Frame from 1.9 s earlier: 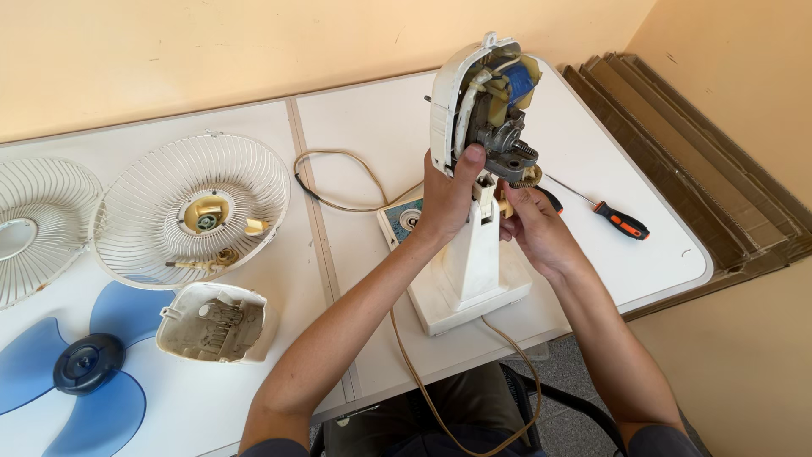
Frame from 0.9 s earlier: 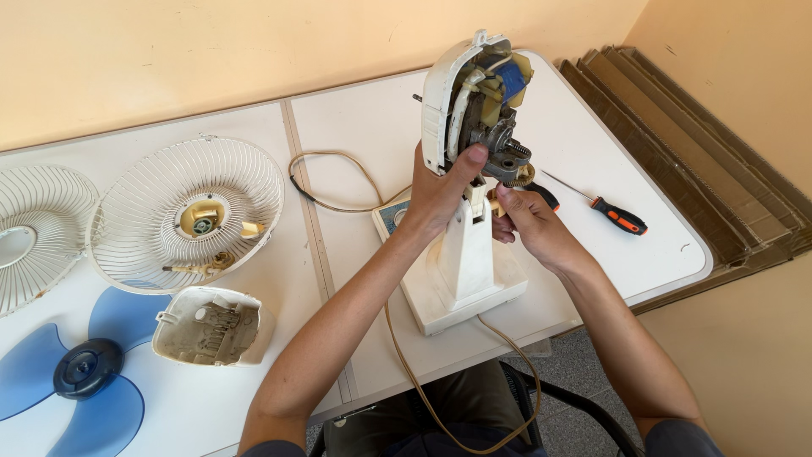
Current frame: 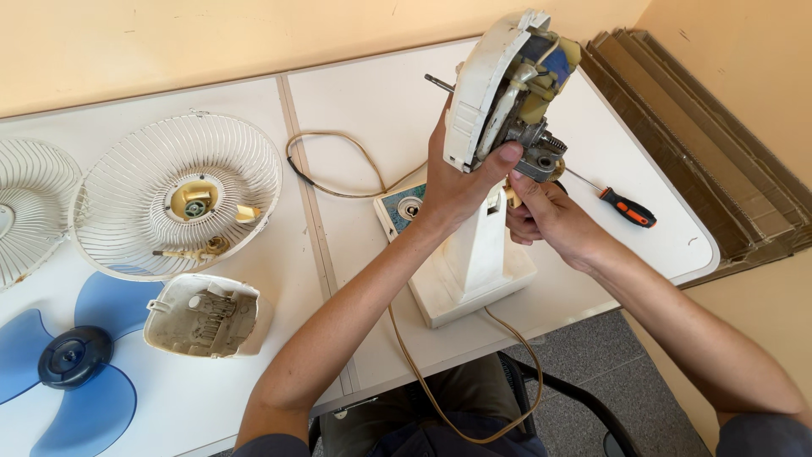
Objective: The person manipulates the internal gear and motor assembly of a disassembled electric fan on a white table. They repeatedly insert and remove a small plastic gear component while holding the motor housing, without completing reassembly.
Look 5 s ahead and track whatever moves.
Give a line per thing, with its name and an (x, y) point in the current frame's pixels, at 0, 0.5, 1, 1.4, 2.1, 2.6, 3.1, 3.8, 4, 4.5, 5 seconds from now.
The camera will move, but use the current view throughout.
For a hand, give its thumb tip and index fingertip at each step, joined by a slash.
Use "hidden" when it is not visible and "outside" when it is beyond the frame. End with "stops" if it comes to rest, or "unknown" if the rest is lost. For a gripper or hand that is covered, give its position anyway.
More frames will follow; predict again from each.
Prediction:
white fan body with motor: (492, 201) (497, 192) (496, 193) (497, 206) (504, 192) (515, 189) (520, 188) (513, 189) (528, 191) (509, 197) (514, 203)
left hand: (515, 151)/(493, 86) (496, 114)/(509, 115) (503, 122)/(506, 112) (534, 175)/(519, 86) (499, 239)/(474, 156) (497, 266)/(474, 191) (505, 257)/(470, 190) (499, 249)/(467, 186) (480, 260)/(456, 188) (446, 310)/(441, 253) (447, 322)/(451, 270)
right hand: (518, 169)/(539, 216) (531, 166)/(530, 221) (530, 165)/(531, 215) (527, 174)/(532, 218) (540, 172)/(524, 205) (561, 164)/(539, 190) (549, 157)/(534, 174) (543, 159)/(530, 167) (545, 161)/(532, 169) (555, 159)/(509, 170) (560, 165)/(517, 159)

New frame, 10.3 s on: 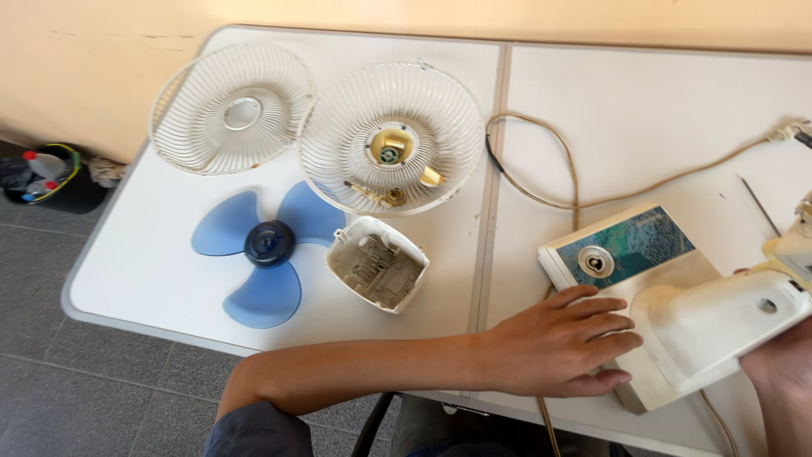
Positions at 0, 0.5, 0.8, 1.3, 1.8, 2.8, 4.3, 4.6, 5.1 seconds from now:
white fan body with motor: (768, 292) (755, 277) (744, 258) (766, 280) (764, 288) (741, 288) (746, 277) (751, 276) (754, 280)
left hand: (626, 382)/(632, 341) (491, 196)/(483, 167) (767, 367)/(695, 170) outside outside outside outside outside outside
right hand: outside/(764, 277) outside/(770, 254) (810, 237)/(766, 254) (781, 240)/outside (784, 231)/outside outside (781, 295)/(763, 279) (775, 297)/(786, 297) (794, 276)/(785, 289)

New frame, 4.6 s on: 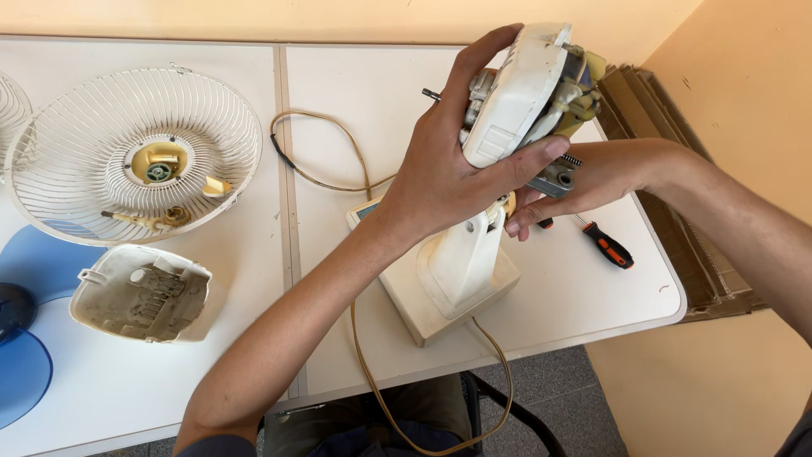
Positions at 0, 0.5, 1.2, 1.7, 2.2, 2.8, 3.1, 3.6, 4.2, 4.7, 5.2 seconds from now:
white fan body with motor: (485, 222) (487, 224) (489, 220) (482, 224) (487, 222) (485, 223) (487, 223) (476, 248) (475, 248) (473, 249) (457, 259)
left hand: (553, 152)/(506, 42) (552, 150)/(505, 48) (551, 145)/(499, 43) (547, 146)/(492, 35) (552, 148)/(496, 41) (553, 151)/(500, 44) (554, 156)/(501, 45) (580, 225)/(550, 60) (576, 228)/(550, 64) (580, 220)/(542, 60) (578, 214)/(538, 59)
right hand: (512, 234)/(525, 233) (520, 215)/(522, 227) (526, 208)/(515, 182) (530, 221)/(503, 205) (567, 202)/(518, 197) (581, 213)/(527, 230) (580, 212)/(517, 205) (565, 214)/(523, 183) (528, 220)/(518, 192) (541, 203)/(521, 180) (552, 198)/(523, 180)

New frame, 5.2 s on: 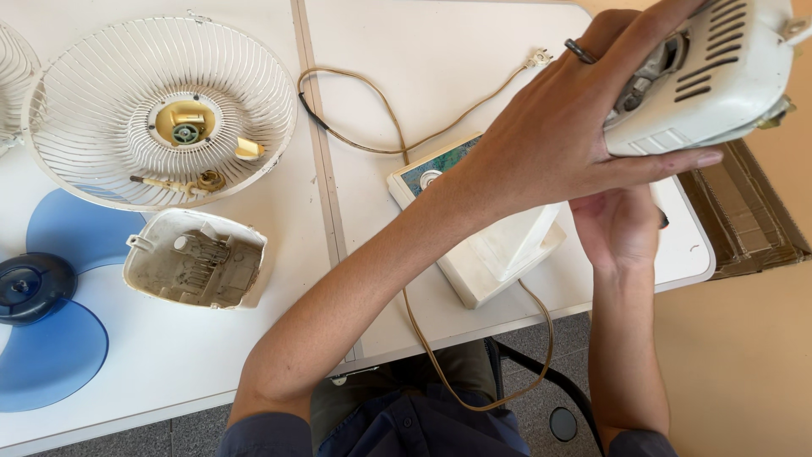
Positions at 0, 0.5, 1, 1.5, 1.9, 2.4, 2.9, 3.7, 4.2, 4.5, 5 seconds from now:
white fan body with motor: (533, 221) (531, 219) (545, 215) (549, 212) (559, 210) (554, 210) (565, 196) (565, 168) (560, 209) stops
left hand: (701, 172)/outside (696, 172)/outside (706, 176)/outside (710, 175)/outside (717, 183)/outside (720, 178)/outside (716, 164)/outside (636, 54)/outside (706, 180)/(734, 2) (711, 179)/outside (707, 184)/(730, 5)
right hand: (633, 157)/(600, 138) (655, 171)/(625, 131) (632, 176)/(600, 145) (667, 155)/(636, 114) (625, 140)/(602, 111) (622, 152)/(602, 120) (610, 151)/(584, 161) (607, 150)/(580, 148) (609, 154)/(572, 146) (635, 166)/(607, 139) (665, 167)/(621, 133)

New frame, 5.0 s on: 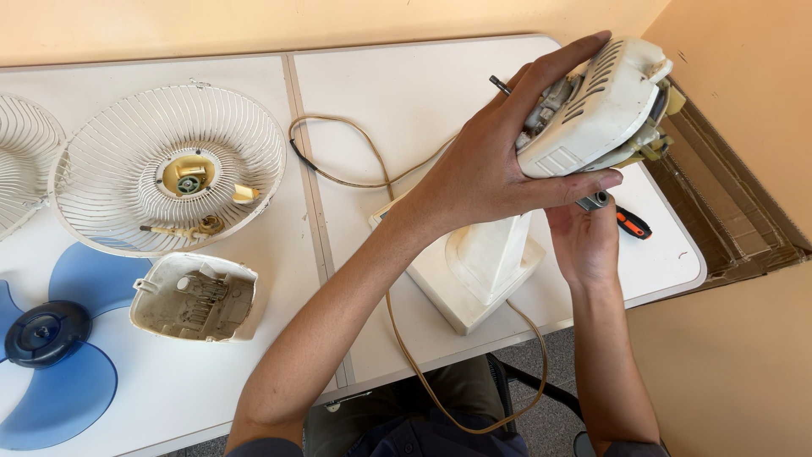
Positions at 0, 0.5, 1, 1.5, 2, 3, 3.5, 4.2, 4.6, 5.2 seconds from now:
right hand: (601, 182)/(563, 155) (591, 181)/(553, 151) (607, 175)/(566, 148) (611, 174)/(581, 138) (615, 178)/(581, 153) (601, 182)/(579, 130) (591, 169)/(578, 143) (563, 191)/(562, 149) (552, 165)/(550, 141) (560, 173)/(546, 151)

